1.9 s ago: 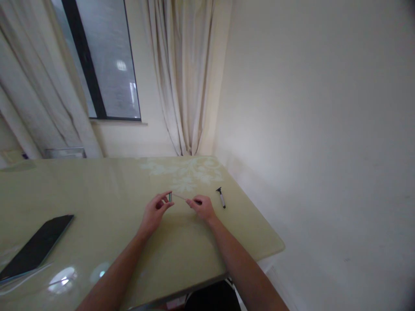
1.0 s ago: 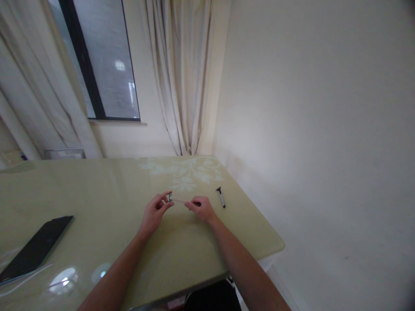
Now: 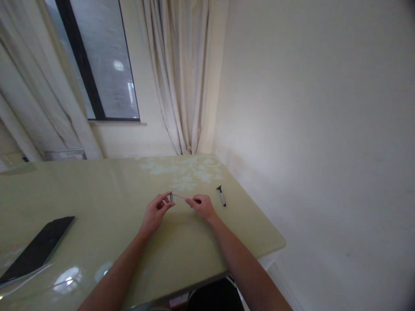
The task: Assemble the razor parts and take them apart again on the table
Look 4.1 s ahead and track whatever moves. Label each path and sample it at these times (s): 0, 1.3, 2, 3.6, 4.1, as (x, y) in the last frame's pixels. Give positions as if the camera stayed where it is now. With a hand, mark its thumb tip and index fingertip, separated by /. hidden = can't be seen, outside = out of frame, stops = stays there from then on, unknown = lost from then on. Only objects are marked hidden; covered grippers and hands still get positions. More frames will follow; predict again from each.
green razor cartridge: (171, 198) (191, 204) (212, 196) stops
thin white brush with dark bristles: (185, 199) (229, 179) (233, 195) stops
left hand: (175, 202)/(173, 192) (192, 208)/(192, 200) (213, 199)/(210, 193) (189, 223)/(192, 223) (188, 216)/(187, 225)
right hand: (185, 200)/(192, 209) (229, 182)/(227, 184) (235, 197)/(232, 196) (178, 206)/(184, 216) (182, 198)/(184, 209)

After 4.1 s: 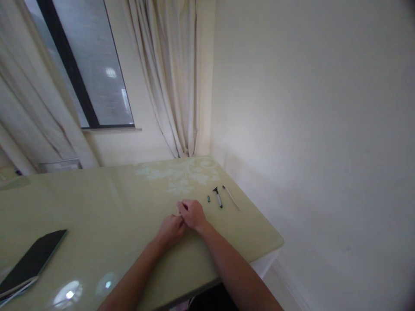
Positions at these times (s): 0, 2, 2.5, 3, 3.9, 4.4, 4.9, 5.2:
green razor cartridge: (209, 199) (141, 206) (142, 210) stops
thin white brush with dark bristles: (231, 197) (231, 197) (231, 197) (220, 196) (173, 202) (176, 202) (175, 205) (176, 207)
silver and black razor handle: (219, 199) (169, 199) (159, 210) stops
black razor cartridge: (215, 189) (165, 193) (157, 199) (157, 199) (154, 200) (159, 198) stops
left hand: (186, 220)/(185, 229) (144, 207)/(143, 203) (144, 212)/(144, 208) (142, 207)/(141, 206) (164, 215)/(157, 224) stops
right hand: (178, 202)/(181, 213) (169, 202)/(169, 198) (177, 200)/(181, 194) (223, 199)/(220, 196) (175, 205)/(173, 202) stops

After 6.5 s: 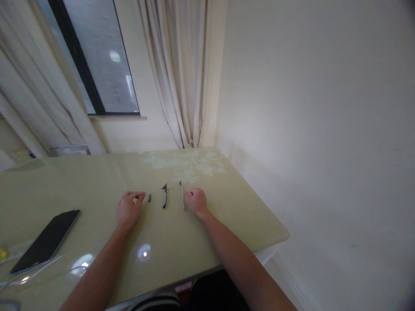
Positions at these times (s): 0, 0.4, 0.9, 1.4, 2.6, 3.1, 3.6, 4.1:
silver and black razor handle: (165, 198) (165, 198) (164, 192) (189, 189) (189, 205) (189, 205) (192, 197) (219, 181)
black razor cartridge: (164, 187) (164, 187) (166, 179) (183, 180) (180, 203) (180, 203) (177, 203) (203, 197)
left hand: (143, 193)/(144, 194) (161, 195)/(161, 201) (165, 198)/(161, 205) (177, 200)/(175, 205) (184, 207)/(185, 197) (183, 208)/(185, 197) (182, 208)/(182, 196) (205, 202)/(205, 192)
right hand: (187, 194)/(192, 199) (187, 194)/(191, 199) (183, 189)/(188, 197) (182, 189)/(183, 195) (186, 205)/(192, 213) (185, 205)/(192, 213) (192, 193)/(190, 204) (219, 173)/(215, 178)

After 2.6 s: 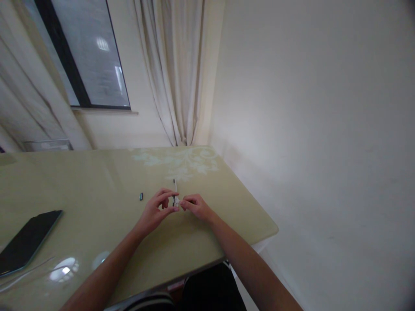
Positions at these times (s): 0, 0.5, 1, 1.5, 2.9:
silver and black razor handle: (183, 203) (183, 203) (186, 195) (213, 179) (204, 187)
black razor cartridge: (174, 201) (173, 201) (171, 201) (196, 195) hidden
left hand: (178, 205)/(179, 195) (177, 205)/(179, 195) (176, 206)/(176, 194) (198, 199)/(198, 190) (145, 196)/(142, 193)
right hand: (180, 203)/(185, 211) (179, 203)/(185, 211) (187, 191)/(184, 202) (213, 171)/(209, 176) (200, 188)/(200, 183)

